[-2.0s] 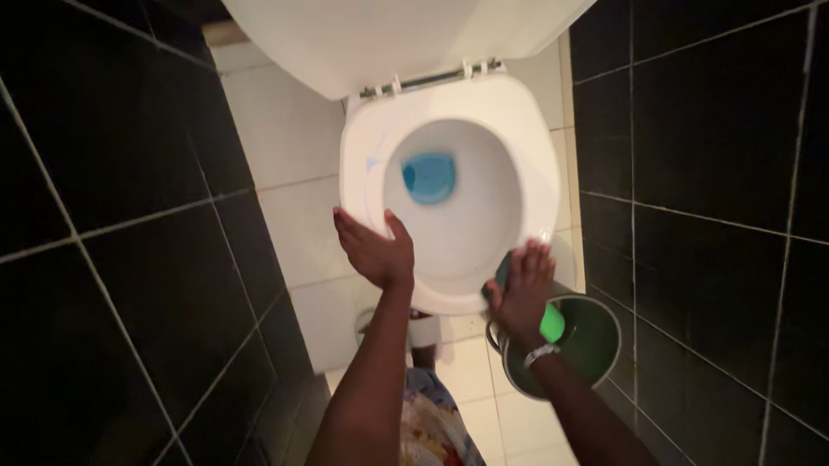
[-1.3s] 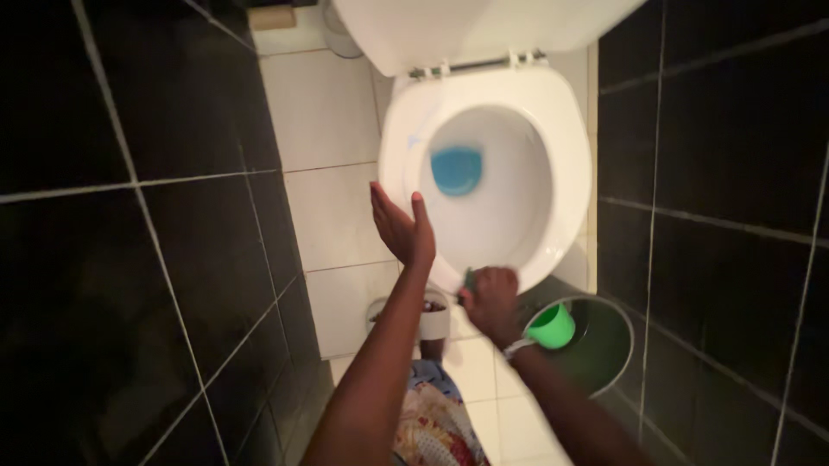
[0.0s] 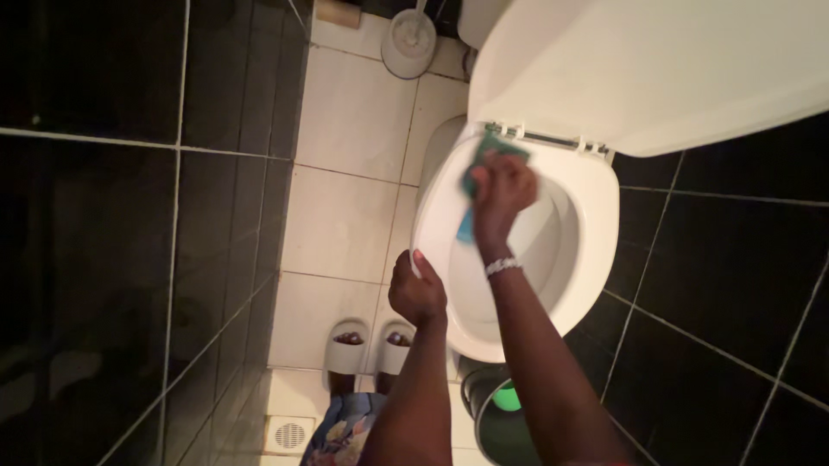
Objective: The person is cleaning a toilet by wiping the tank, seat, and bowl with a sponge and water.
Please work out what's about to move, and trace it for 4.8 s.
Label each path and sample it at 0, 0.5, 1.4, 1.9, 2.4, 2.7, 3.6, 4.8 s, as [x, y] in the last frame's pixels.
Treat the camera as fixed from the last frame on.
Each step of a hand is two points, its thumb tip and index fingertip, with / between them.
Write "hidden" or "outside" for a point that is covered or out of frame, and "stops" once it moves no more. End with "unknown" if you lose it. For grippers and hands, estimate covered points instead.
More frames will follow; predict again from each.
green scouring sponge: [494, 160] [508, 145] [516, 157] [572, 174] [593, 206] [589, 210] [566, 284] [598, 227]
left hand: [418, 251]/[410, 252] [415, 255]/[405, 253] [408, 264]/[399, 260] [405, 269]/[397, 266] [403, 266]/[395, 262] [401, 269]/[395, 265] [404, 253]/[398, 254] [408, 267]/[400, 263]
right hand: [477, 172]/[491, 156] [494, 160]/[492, 164] [498, 172]/[501, 175] [539, 186]/[562, 176] [548, 214]/[613, 191] [553, 210]/[625, 197] [536, 280]/[597, 274] [559, 219]/[621, 206]

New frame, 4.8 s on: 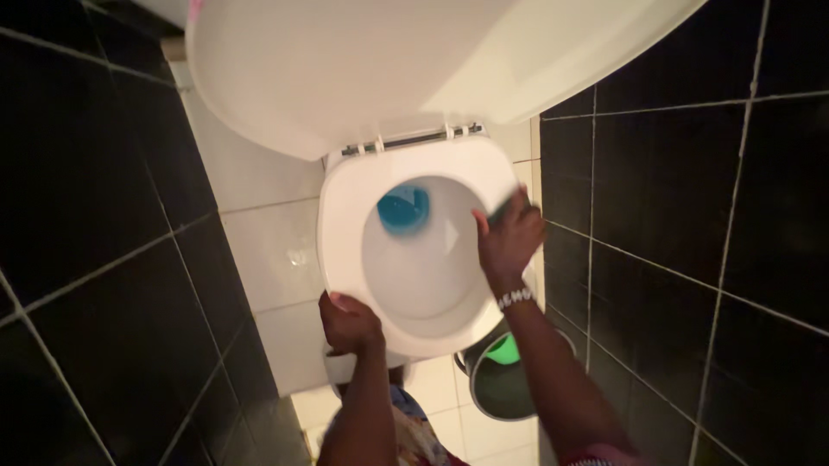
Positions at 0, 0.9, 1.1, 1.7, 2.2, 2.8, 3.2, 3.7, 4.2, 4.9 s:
green scouring sponge: [506, 208] [330, 121] outside outside [399, 56] [328, 171] [368, 246] [381, 176] [369, 173] [377, 238]
left hand: [333, 295]/[329, 291] [340, 289]/[331, 285] [344, 275]/[335, 271] [344, 263]/[337, 260] [349, 267]/[341, 264] [341, 263]/[337, 261] [329, 260]/[331, 252] [335, 266]/[334, 257] [330, 255]/[346, 243] [374, 219]/[329, 219]
right hand: [469, 210]/[522, 182] [342, 141]/[348, 104] [501, 49]/[520, 29] outside unknown

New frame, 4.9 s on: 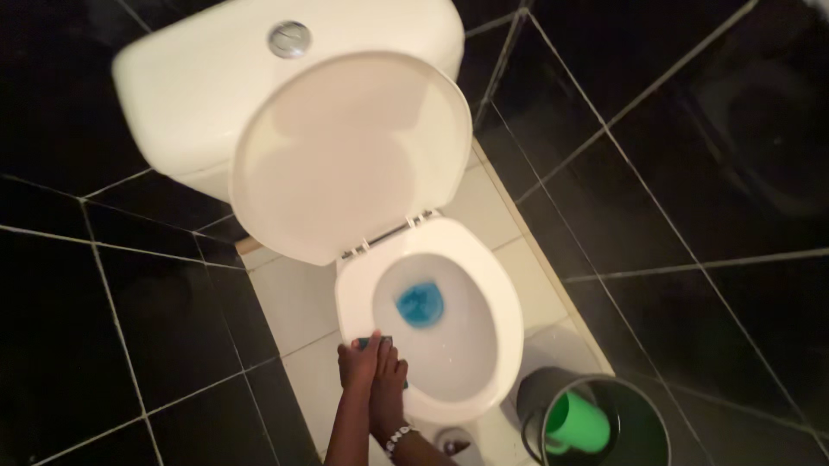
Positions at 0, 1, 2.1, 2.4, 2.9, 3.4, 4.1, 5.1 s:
green scouring sponge: [383, 349] [454, 237] [389, 399] [439, 424] [460, 433] [446, 267] [413, 75] [359, 53]
white toilet seat ring: [430, 321] [430, 321] [430, 321] [430, 321] [430, 321] [404, 267] [359, 137] [359, 139]
left hand: [380, 337]/[352, 351] [392, 364]/[348, 349] [386, 354]/[337, 358] [389, 357]/[341, 360] [415, 394]/[396, 358] [417, 303]/[421, 239] [351, 47]/[355, 33] [339, 29]/[342, 47]
right hand: [369, 387]/[367, 355] [440, 269]/[451, 231] [387, 422]/[390, 390] [426, 447]/[426, 410] [473, 436]/[448, 413] [441, 278]/[433, 238] [388, 87]/[422, 83] [396, 32]/[405, 41]

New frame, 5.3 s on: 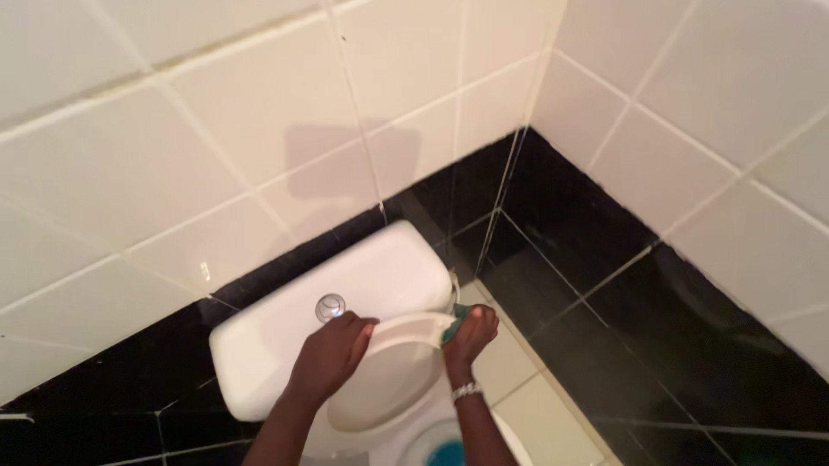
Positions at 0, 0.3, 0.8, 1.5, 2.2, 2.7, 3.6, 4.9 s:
green scouring sponge: [457, 322] [430, 320] [438, 320] [391, 314] [370, 346] [342, 400] [329, 424] hidden
left hand: [368, 331]/[372, 328] [370, 330]/[374, 325] [375, 322]/[379, 316] [367, 326]/[373, 323] [351, 320]/[359, 327] [363, 342]/[357, 331] [367, 350]/[360, 335] [367, 351]/[366, 334]
right hand: [471, 311]/[463, 314] [454, 312]/[449, 310] [457, 315]/[458, 307] [388, 335]/[406, 307] [370, 353]/[373, 349] [312, 403]/[336, 386] [298, 452]/[297, 447] [313, 419]/[319, 418]

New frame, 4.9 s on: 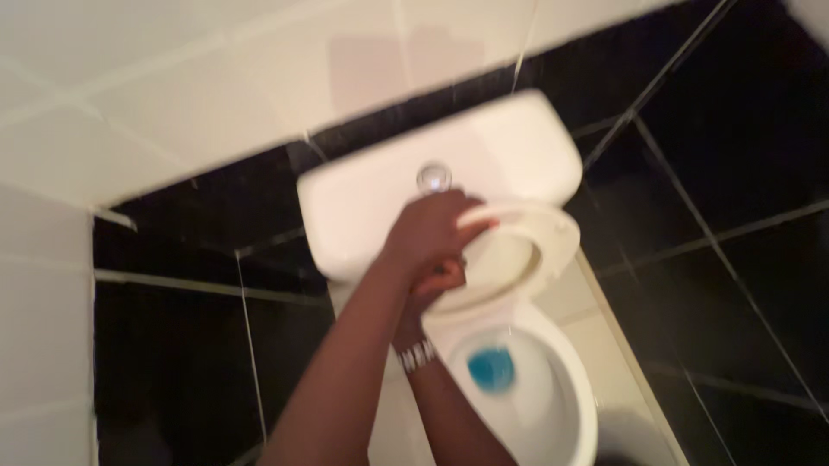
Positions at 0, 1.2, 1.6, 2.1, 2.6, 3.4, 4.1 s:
green scouring sponge: hidden [500, 242] [486, 207] hidden hidden [570, 254] [488, 313]
white toilet seat ring: [482, 267] [473, 269] [471, 271] [461, 276] [454, 275] [461, 273] [473, 271]
left hand: [482, 223]/[477, 206] [470, 201]/[454, 217] [468, 200]/[457, 214] [464, 205]/[452, 219] [460, 201]/[451, 218] [488, 225]/[464, 214] [487, 236]/[461, 223]
right hand: [391, 280]/[396, 281] [531, 233]/[522, 240] [478, 207]/[492, 208] [491, 195]/[497, 211] [544, 197]/[534, 208] [577, 260]/[571, 244] [484, 303]/[486, 312]

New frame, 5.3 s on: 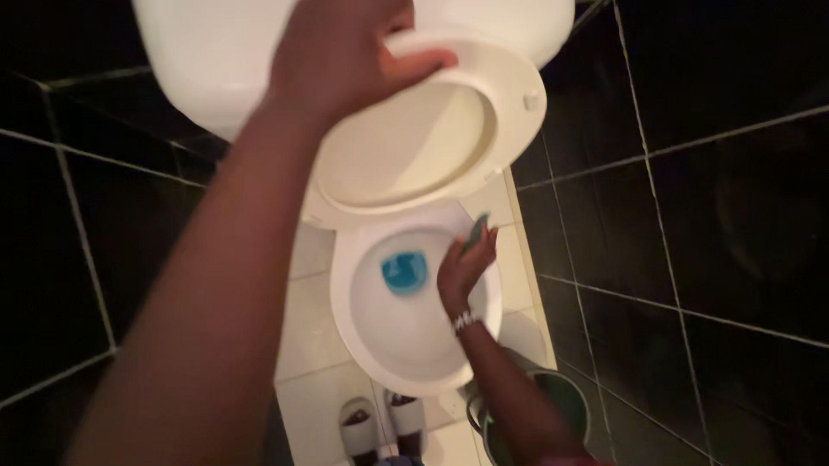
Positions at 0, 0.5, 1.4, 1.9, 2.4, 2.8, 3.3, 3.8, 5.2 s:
green scouring sponge: [475, 234] [458, 232] [504, 287] [512, 327] [510, 301] [490, 240] [405, 243] [427, 229] [350, 300]
right hand: [453, 236]/[475, 225] [442, 251]/[473, 218] [491, 298]/[521, 287] [494, 322]/[520, 323] [493, 303]/[517, 299] [474, 257]/[502, 243] [417, 252]/[405, 232] [413, 240]/[409, 221] [367, 319]/[349, 297]

